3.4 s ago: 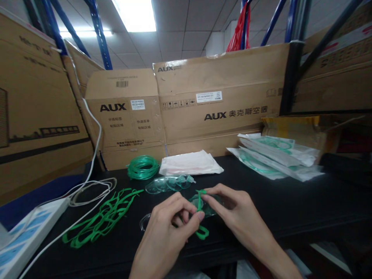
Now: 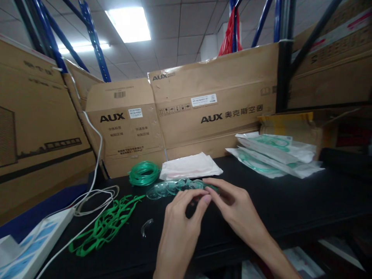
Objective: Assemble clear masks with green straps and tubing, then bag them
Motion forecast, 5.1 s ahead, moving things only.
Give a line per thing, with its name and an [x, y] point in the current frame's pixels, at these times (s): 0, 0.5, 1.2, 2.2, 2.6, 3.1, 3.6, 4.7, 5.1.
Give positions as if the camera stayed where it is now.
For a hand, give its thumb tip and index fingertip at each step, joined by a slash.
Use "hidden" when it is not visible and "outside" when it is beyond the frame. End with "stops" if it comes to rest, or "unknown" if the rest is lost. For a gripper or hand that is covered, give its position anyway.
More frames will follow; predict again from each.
clear green-tinted mask: [208, 194] [199, 195] [196, 191] [203, 199] [204, 202] [204, 200] [205, 202] [206, 205] [204, 204]
metal nose clip: hidden hidden [194, 194] [196, 200] [198, 202] [199, 199] [199, 197] [198, 199] [195, 198]
left hand: [206, 196]/[210, 195] [199, 190]/[198, 188] [194, 191]/[195, 190] [195, 197]/[198, 190] [198, 199]/[199, 191] [202, 203]/[201, 192] [198, 201]/[202, 197] [197, 203]/[203, 195] [196, 199]/[198, 190]
right hand: [208, 190]/[202, 184] [200, 204]/[191, 187] [204, 194]/[195, 182] [200, 199]/[193, 186] [200, 201]/[193, 187] [202, 200]/[194, 189] [201, 200]/[193, 189] [201, 200]/[194, 191] [199, 202]/[192, 190]

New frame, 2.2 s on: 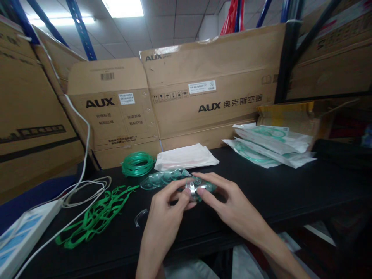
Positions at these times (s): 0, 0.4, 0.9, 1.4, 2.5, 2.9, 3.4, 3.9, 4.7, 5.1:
clear green-tinted mask: [199, 188] [200, 192] [199, 190] [200, 192] [200, 195] [197, 195] [201, 191] [202, 194] [199, 198] [215, 189]
metal nose clip: [192, 190] [194, 192] [195, 189] [195, 187] [194, 189] [191, 187] [192, 189] [192, 193] [175, 204] [180, 178]
left hand: [191, 186]/[194, 179] [194, 189]/[195, 181] [198, 192]/[197, 182] [194, 191]/[199, 186] [193, 193]/[199, 185] [192, 189]/[195, 179] [194, 195]/[194, 179] [194, 201]/[195, 183] [182, 210]/[176, 194] [188, 182]/[182, 167]
right hand: [197, 188]/[189, 175] [196, 190]/[189, 177] [198, 190]/[190, 178] [198, 189]/[189, 179] [198, 190]/[189, 181] [195, 191]/[187, 180] [202, 198]/[195, 183] [202, 200]/[195, 190] [199, 201]/[195, 194] [210, 195]/[205, 183]

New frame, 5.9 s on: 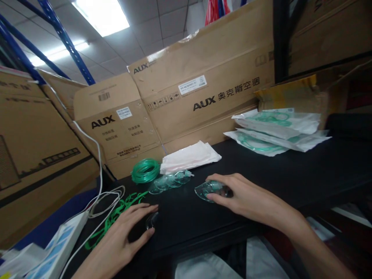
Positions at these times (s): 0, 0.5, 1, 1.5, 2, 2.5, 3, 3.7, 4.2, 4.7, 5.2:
clear green-tinted mask: [210, 191] [211, 188] [207, 167] [188, 165] [183, 171] [182, 173] [184, 174] [184, 174] hidden hidden hidden
clear and white plastic pouch: [274, 119] [274, 119] [274, 119] [274, 119] [274, 119] [274, 119] [274, 117] [269, 83] [182, 154] [155, 159] [167, 160]
coiled green tubing: [274, 117] [274, 117] [274, 117] [274, 117] [274, 117] [274, 117] [280, 115] [224, 135] [174, 153] [153, 159] [170, 159]
left hand: [151, 228]/[156, 207] [154, 213]/[160, 205] [168, 185]/[170, 181] [177, 174]/[178, 172] [177, 175]/[178, 172] [177, 174]/[177, 173] [208, 196]/[209, 190] [247, 211]/[242, 185] [179, 155]/[187, 152] [158, 164]/[158, 159] [173, 167]/[169, 156]
right hand: [210, 196]/[205, 182] [211, 194]/[207, 180] [207, 173]/[203, 163] [190, 167]/[187, 158] [192, 173]/[186, 165] [192, 176]/[186, 170] [235, 126]/[237, 126] [245, 80]/[246, 87] [183, 163]/[181, 161] [208, 141]/[208, 150] [198, 158]/[203, 169]

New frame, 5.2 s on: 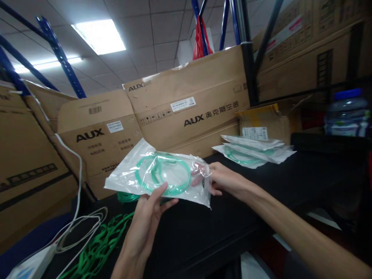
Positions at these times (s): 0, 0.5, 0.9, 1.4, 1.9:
clear and white plastic pouch: [160, 175] [169, 178] [170, 176] [147, 170] [184, 168]
coiled green tubing: [163, 174] [172, 176] [185, 175] [229, 136] [234, 133]
left hand: [167, 182]/[162, 172] [165, 182]/[163, 172] [145, 181]/[148, 171] [130, 181]/[131, 173] [161, 177]/[159, 175]
right hand: [190, 172]/[195, 183] [192, 169]/[191, 173] [202, 159]/[202, 167] [240, 128]/[236, 130] [245, 125]/[241, 128]

